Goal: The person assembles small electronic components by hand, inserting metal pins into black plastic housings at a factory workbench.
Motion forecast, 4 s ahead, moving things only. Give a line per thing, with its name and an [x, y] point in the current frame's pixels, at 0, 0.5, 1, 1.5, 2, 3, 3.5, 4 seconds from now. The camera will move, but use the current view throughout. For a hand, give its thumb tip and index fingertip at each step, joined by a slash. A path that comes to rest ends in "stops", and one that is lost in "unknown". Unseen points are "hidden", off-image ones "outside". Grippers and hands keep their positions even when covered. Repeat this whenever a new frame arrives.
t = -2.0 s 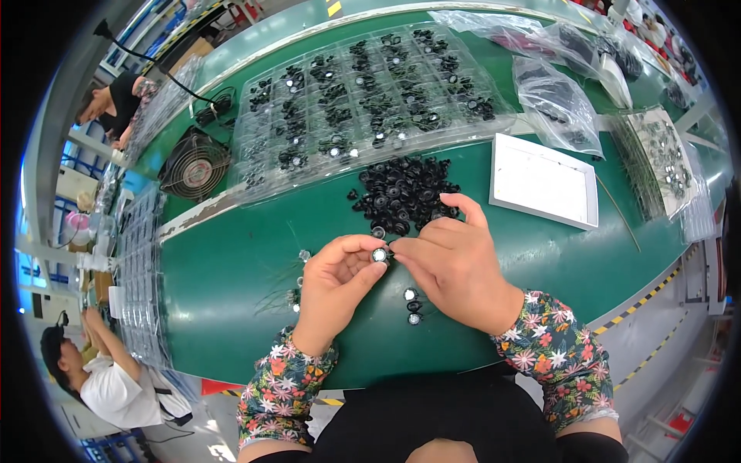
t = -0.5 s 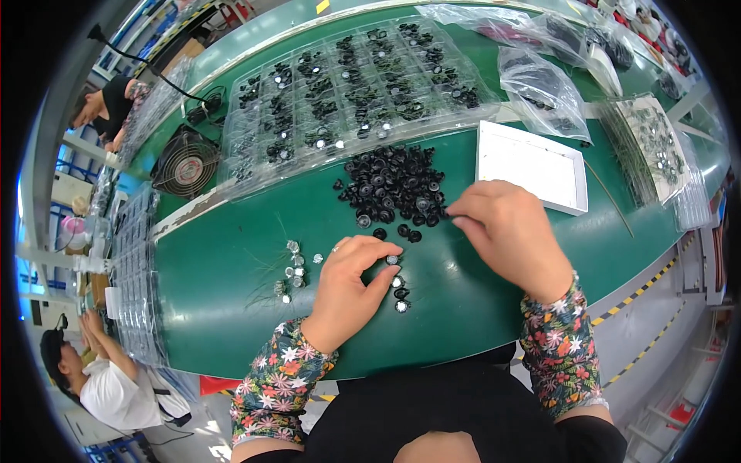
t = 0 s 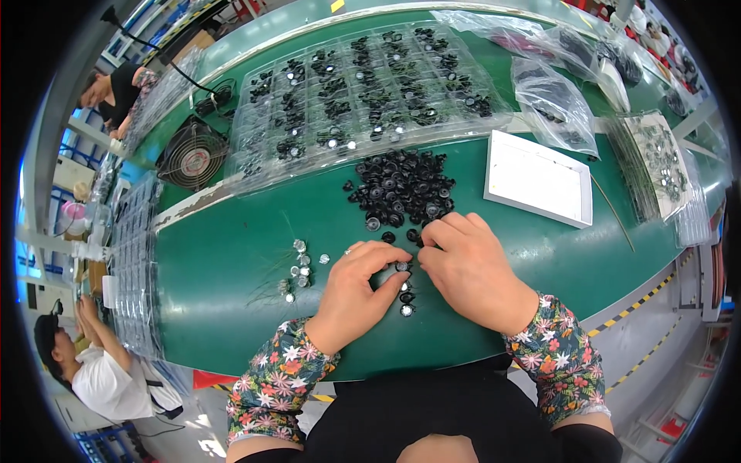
silver metal insert with thin wires: hidden hidden hidden [343, 253] [361, 263] [364, 257] [368, 260] [370, 259]
left hand: [408, 277]/[409, 261] [393, 282]/[403, 267] [330, 262]/[337, 248] [340, 259]/[351, 240] [359, 270]/[366, 250] [360, 263]/[372, 244] [361, 264]/[374, 248] [363, 262]/[376, 239]
right hand: [437, 267]/[436, 266] [460, 253]/[464, 241] [413, 262]/[413, 250] [386, 271]/[386, 261] [391, 273]/[387, 259] [392, 267]/[390, 252] [388, 267]/[388, 260] [411, 245]/[417, 242]

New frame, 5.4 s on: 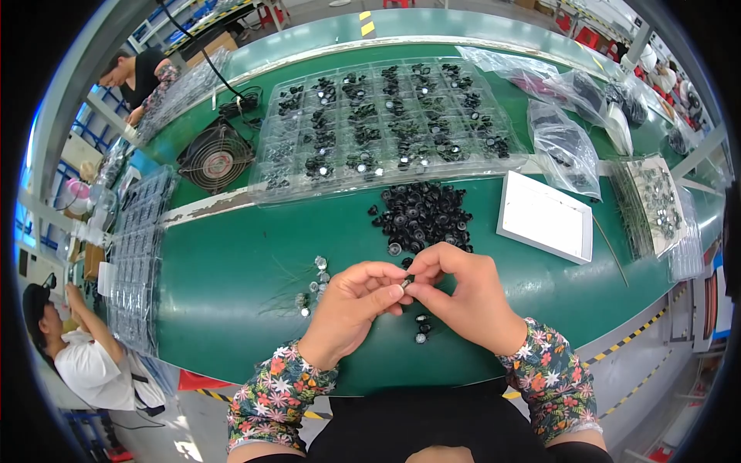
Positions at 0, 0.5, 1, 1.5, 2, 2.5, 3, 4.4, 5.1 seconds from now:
silver metal insert with thin wires: [406, 284] [404, 290] [403, 284] [450, 242] [412, 275] [415, 271] [415, 275] [414, 281] [414, 283]
round black plastic housing: [408, 263] [408, 263] [408, 263] [407, 262] [401, 270] [402, 268] [408, 274] [412, 277] [414, 280]
left hand: [399, 288]/[409, 272] [400, 295]/[411, 279] [397, 292]/[396, 274] [409, 269]/[412, 255] [395, 274]/[407, 255] [388, 270]/[407, 257] [396, 273]/[408, 262] [410, 289]/[418, 271] [407, 287]/[419, 273]
right hand: [415, 286]/[425, 270] [417, 297]/[425, 275] [419, 290]/[421, 277] [458, 253]/[465, 234] [426, 283]/[430, 272] [429, 280]/[431, 268] [429, 284]/[433, 273] [430, 289]/[433, 275] [423, 286]/[429, 273]

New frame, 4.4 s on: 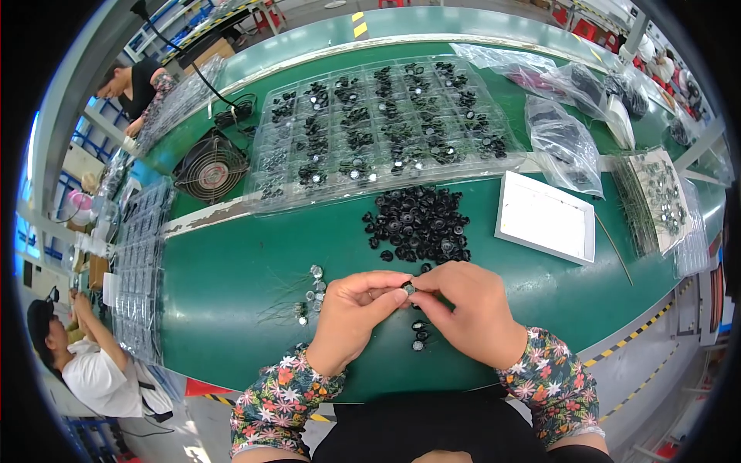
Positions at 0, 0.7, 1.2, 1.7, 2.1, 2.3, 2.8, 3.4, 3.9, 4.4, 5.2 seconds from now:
silver metal insert with thin wires: [409, 289] [409, 291] [407, 280] hidden hidden hidden hidden [397, 282] [395, 278] [388, 278] [413, 287]
round black plastic housing: [406, 286] [408, 289] [407, 279] [416, 281] [417, 287] [412, 286] [408, 286] [399, 281] [396, 278] [389, 278] [414, 287]
left hand: [406, 297]/[413, 279] [402, 296]/[414, 281] [401, 288]/[410, 271] [417, 286]/[422, 271] [420, 292]/[425, 282] [410, 290]/[417, 280] [407, 293]/[413, 278] [403, 295]/[409, 267] [401, 292]/[406, 263] [396, 292]/[399, 266] [422, 296]/[422, 283]
right hand: [425, 298]/[427, 284] [418, 294]/[425, 281] [417, 286]/[421, 276] [429, 285]/[435, 280] [428, 288]/[435, 286] [423, 288]/[429, 286] [419, 289]/[426, 286] [426, 285]/[425, 279] [434, 292]/[424, 282] [439, 287]/[431, 281] [490, 286]/[487, 276]

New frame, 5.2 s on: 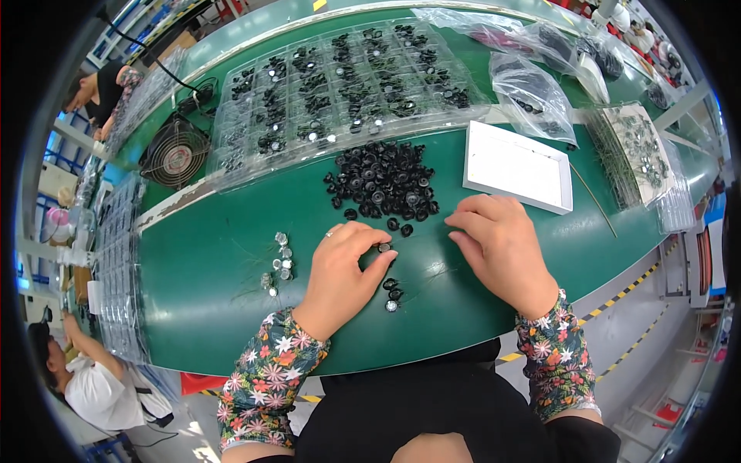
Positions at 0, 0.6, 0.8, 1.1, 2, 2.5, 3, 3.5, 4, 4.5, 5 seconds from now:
bunch of assembled black wired components: [393, 294] [393, 294] [390, 293] [398, 287] [335, 183] hidden hidden hidden hidden hidden hidden
left hand: [394, 256]/[392, 241] [410, 306]/[407, 267] [409, 304]/[408, 275] [407, 291]/[406, 282] [412, 280]/[394, 226] [422, 285]/[422, 248] [422, 282]/[424, 255] [420, 284]/[422, 266] [318, 236]/[315, 223] [294, 244]/[294, 230] [302, 244]/[304, 232]
right hand: [464, 240]/[460, 229] [434, 300]/[430, 261] [436, 303]/[432, 270] [424, 297]/[426, 278] [366, 164]/[382, 159] [269, 93]/[275, 91] [279, 98]/[282, 95] [277, 88]/[276, 86] [351, 157]/[336, 134] [365, 265]/[356, 249] [375, 236]/[366, 194]

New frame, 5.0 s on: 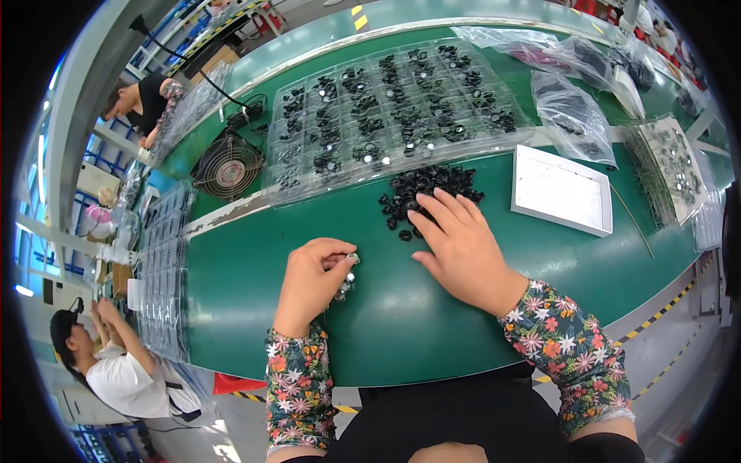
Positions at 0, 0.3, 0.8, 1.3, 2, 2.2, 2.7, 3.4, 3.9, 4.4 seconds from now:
silver metal insert with thin wires: [352, 257] [362, 258] [374, 263] [372, 262] [388, 273] [388, 274] [395, 263] [392, 264] [402, 247] [392, 266]
round black plastic housing: [405, 235] [404, 271] hidden hidden hidden hidden [404, 279] stops
left hand: [356, 260]/[358, 249] [363, 264]/[364, 251] [376, 268]/[377, 256] [376, 263]/[377, 256] [379, 269]/[378, 257] [390, 276]/[383, 260] [392, 267]/[392, 254] [386, 268]/[392, 253] [372, 261]/[370, 248] [391, 271]/[395, 254]
right hand: [427, 255]/[420, 215] [419, 267]/[411, 247] [391, 273]/[392, 259] [395, 272]/[393, 260] [406, 277]/[392, 262] [411, 276]/[392, 264] [420, 265]/[406, 250] [411, 269]/[411, 259] [417, 256]/[420, 248] [413, 271]/[409, 263]

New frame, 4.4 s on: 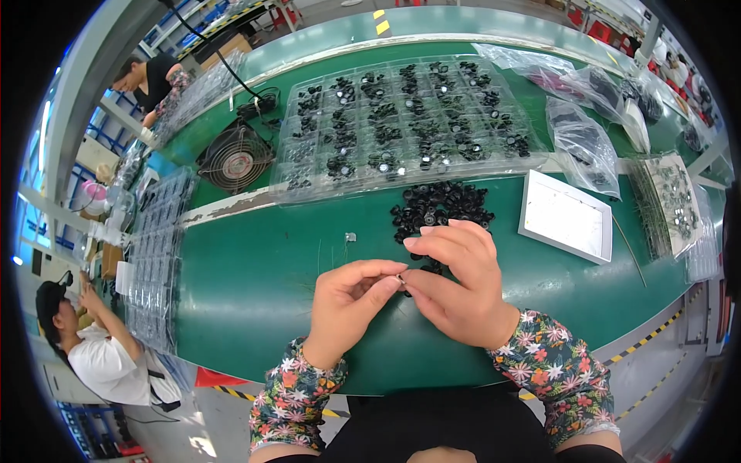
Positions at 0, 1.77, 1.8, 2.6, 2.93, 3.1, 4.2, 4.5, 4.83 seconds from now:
silver metal insert with thin wires: [401, 279] [398, 269] [397, 267] [442, 273] [442, 278] [443, 279] [455, 271] [449, 282] [451, 277]
round black plastic housing: [408, 294] [408, 294] [408, 294] hidden hidden hidden [432, 285] [441, 278] [442, 273]
left hand: [398, 283]/[404, 266] [400, 278]/[401, 259] [398, 277]/[399, 257] [433, 268]/[443, 271] [435, 265]/[445, 270] [439, 269]/[447, 272] [429, 291]/[427, 284] [435, 280]/[444, 268] [433, 279]/[447, 259]
right hand: [421, 285]/[419, 277] [467, 247]/[473, 245] [482, 238]/[487, 235] [464, 276]/[471, 266] [455, 287]/[458, 272] [457, 287]/[460, 275] [469, 279]/[473, 263] [460, 292]/[462, 274] [462, 287]/[468, 271]

